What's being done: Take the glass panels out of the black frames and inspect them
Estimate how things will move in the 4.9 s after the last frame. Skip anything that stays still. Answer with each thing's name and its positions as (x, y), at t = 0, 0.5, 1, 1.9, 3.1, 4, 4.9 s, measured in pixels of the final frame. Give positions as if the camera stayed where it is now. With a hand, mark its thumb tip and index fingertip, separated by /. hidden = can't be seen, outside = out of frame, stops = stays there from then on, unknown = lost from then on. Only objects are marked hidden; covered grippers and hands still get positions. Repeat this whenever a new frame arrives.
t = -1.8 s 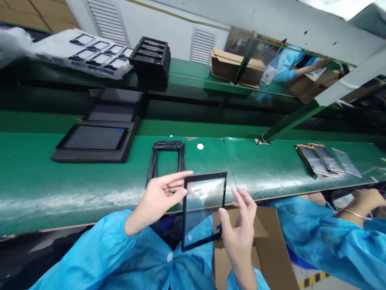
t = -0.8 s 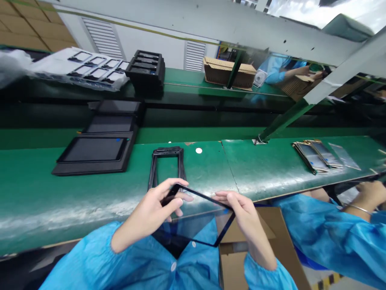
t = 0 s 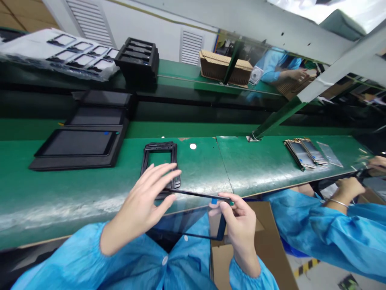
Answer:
glass panel in black frame: (188, 215) (176, 222) (187, 223) (190, 209) (63, 142) (75, 143) (75, 143)
black-bordered glass panel: hidden hidden hidden hidden (294, 148) (256, 174) (208, 228)
thin black plastic frame: (160, 164) (160, 164) (160, 164) (160, 164) (160, 164) (156, 171) (175, 207)
left hand: (176, 194)/(181, 173) (190, 204)/(203, 197) (186, 193)/(185, 186) (171, 188)/(169, 173) (73, 151)/(85, 141) (146, 156)/(147, 148) (169, 185)/(175, 167)
right hand: (221, 198)/(218, 196) (205, 203)/(201, 192) (220, 189)/(210, 197) (226, 197)/(223, 191) (200, 179)/(200, 173) (241, 177)/(246, 172) (219, 209)/(225, 190)

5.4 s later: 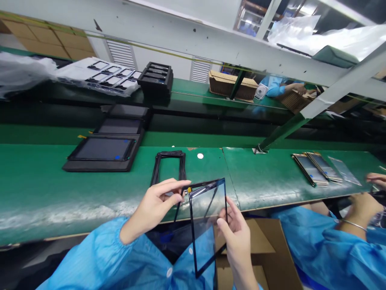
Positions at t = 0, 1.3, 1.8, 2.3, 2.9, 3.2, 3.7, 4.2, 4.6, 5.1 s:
black-bordered glass panel: (209, 226) (205, 227) (205, 218) (200, 210) (200, 216) (205, 218) (186, 205) (182, 194) (175, 201) (172, 205)
thin black plastic frame: (198, 208) (196, 206) (201, 213) (201, 215) (199, 221) (200, 224) (185, 210) (180, 201) (177, 206) (173, 210)
left hand: (184, 195)/(191, 184) (183, 192)/(189, 181) (187, 196)/(191, 183) (187, 192)/(188, 177) (187, 197)/(189, 185) (182, 203)/(185, 190) (177, 194)/(180, 182) (161, 188)/(157, 178) (173, 193)/(180, 181) (184, 198)/(195, 193)
right hand: (219, 216)/(225, 198) (217, 217)/(223, 200) (217, 216)/(225, 198) (213, 213)/(222, 196) (225, 201)/(229, 185) (222, 197)/(218, 193) (217, 194)/(207, 199) (219, 188)/(212, 200) (210, 197)/(209, 194) (199, 199)/(193, 187)

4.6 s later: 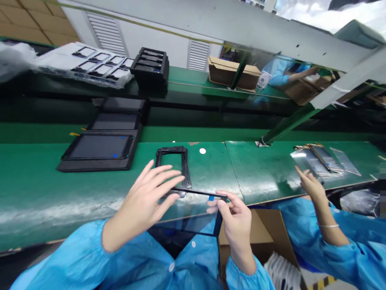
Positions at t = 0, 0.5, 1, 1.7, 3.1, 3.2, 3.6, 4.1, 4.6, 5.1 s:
black-bordered glass panel: (186, 213) (180, 219) (188, 219) (193, 206) (107, 123) (111, 124) (115, 124) stops
thin black plastic frame: (186, 213) (180, 219) (188, 219) (193, 206) (107, 123) (111, 124) (115, 124) stops
black-bordered glass panel: hidden (261, 178) (261, 178) (261, 178) (261, 178) (261, 178) (244, 190) (242, 217) (222, 231) (221, 226)
thin black plastic frame: (172, 169) (172, 169) (172, 169) (172, 169) (172, 169) (172, 169) (169, 173) (190, 191) (210, 211) (215, 216)
left hand: (178, 194)/(185, 181) (190, 199)/(201, 192) (183, 193)/(186, 185) (176, 187)/(174, 179) (131, 128)/(128, 123) (136, 133)/(133, 126) (164, 153)/(162, 151) (178, 168)/(180, 154) (192, 192)/(200, 179) (197, 198)/(203, 184)
right hand: (218, 197)/(215, 193) (206, 201)/(199, 187) (219, 188)/(207, 195) (239, 191)/(228, 183) (220, 179)/(223, 169) (239, 177)/(243, 168) (226, 200)/(233, 185) (248, 213)/(253, 202) (226, 209)/(230, 193) (226, 211)/(232, 193)

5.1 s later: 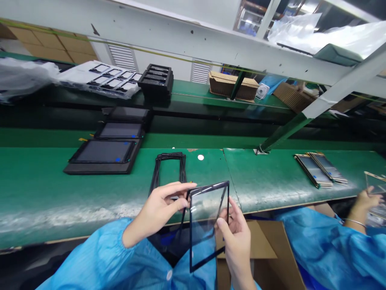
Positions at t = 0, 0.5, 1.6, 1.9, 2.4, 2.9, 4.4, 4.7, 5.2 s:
black-bordered glass panel: (209, 226) (208, 221) (207, 231) (208, 230) (197, 213) (199, 215) (207, 233) (202, 224) (205, 219)
thin black plastic frame: (203, 215) (206, 219) (204, 233) (205, 232) (194, 215) (196, 217) (201, 236) (198, 226) (201, 222)
left hand: (190, 199)/(196, 186) (193, 197)/(194, 181) (188, 205)/(190, 191) (195, 212)/(202, 198) (181, 194)/(178, 182) (178, 195)/(175, 178) (197, 216)/(201, 191) (192, 207)/(194, 192) (184, 198)/(187, 179)
right hand: (219, 215)/(227, 198) (218, 215)/(227, 198) (229, 201)/(225, 195) (217, 203)/(214, 198) (238, 203)/(227, 213) (233, 208)/(229, 201) (217, 207)/(209, 213) (239, 202)/(232, 193) (233, 210)/(230, 207)

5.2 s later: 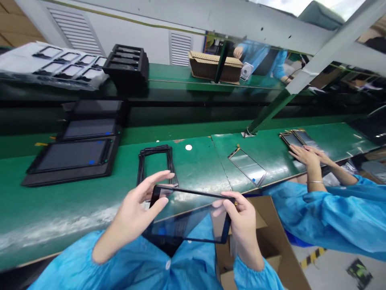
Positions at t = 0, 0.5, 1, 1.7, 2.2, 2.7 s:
black-bordered glass panel: (190, 214) (200, 190) (199, 190) (191, 203) (197, 195) (204, 199)
thin black plastic frame: (190, 214) (200, 190) (199, 190) (191, 203) (197, 195) (204, 199)
left hand: (169, 194)/(170, 173) (182, 197)/(186, 189) (179, 215)/(185, 188) (175, 190)/(180, 170) (156, 190)/(166, 186) (162, 195)/(172, 189)
right hand: (222, 197)/(219, 195) (206, 191)/(215, 176) (204, 190)/(216, 175) (195, 199)/(207, 180) (196, 202)/(200, 189) (201, 208)/(205, 199)

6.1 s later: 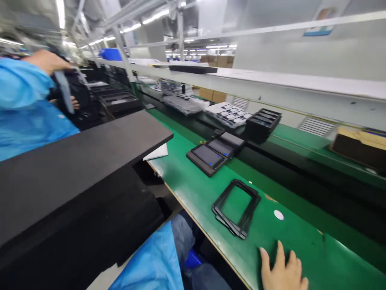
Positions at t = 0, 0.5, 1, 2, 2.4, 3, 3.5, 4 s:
black-bordered glass panel: outside outside outside outside outside outside outside (291, 285)
thin black plastic frame: (236, 207) (236, 207) (235, 200) (264, 231) (264, 246) (269, 267) (268, 265) (274, 280)
stack of black plastic frames: (236, 209) (236, 209) (236, 201) (284, 234) stops
right hand: (266, 249)/(280, 243) (265, 247)/(277, 241) (222, 217)/(225, 202) outside outside outside outside outside

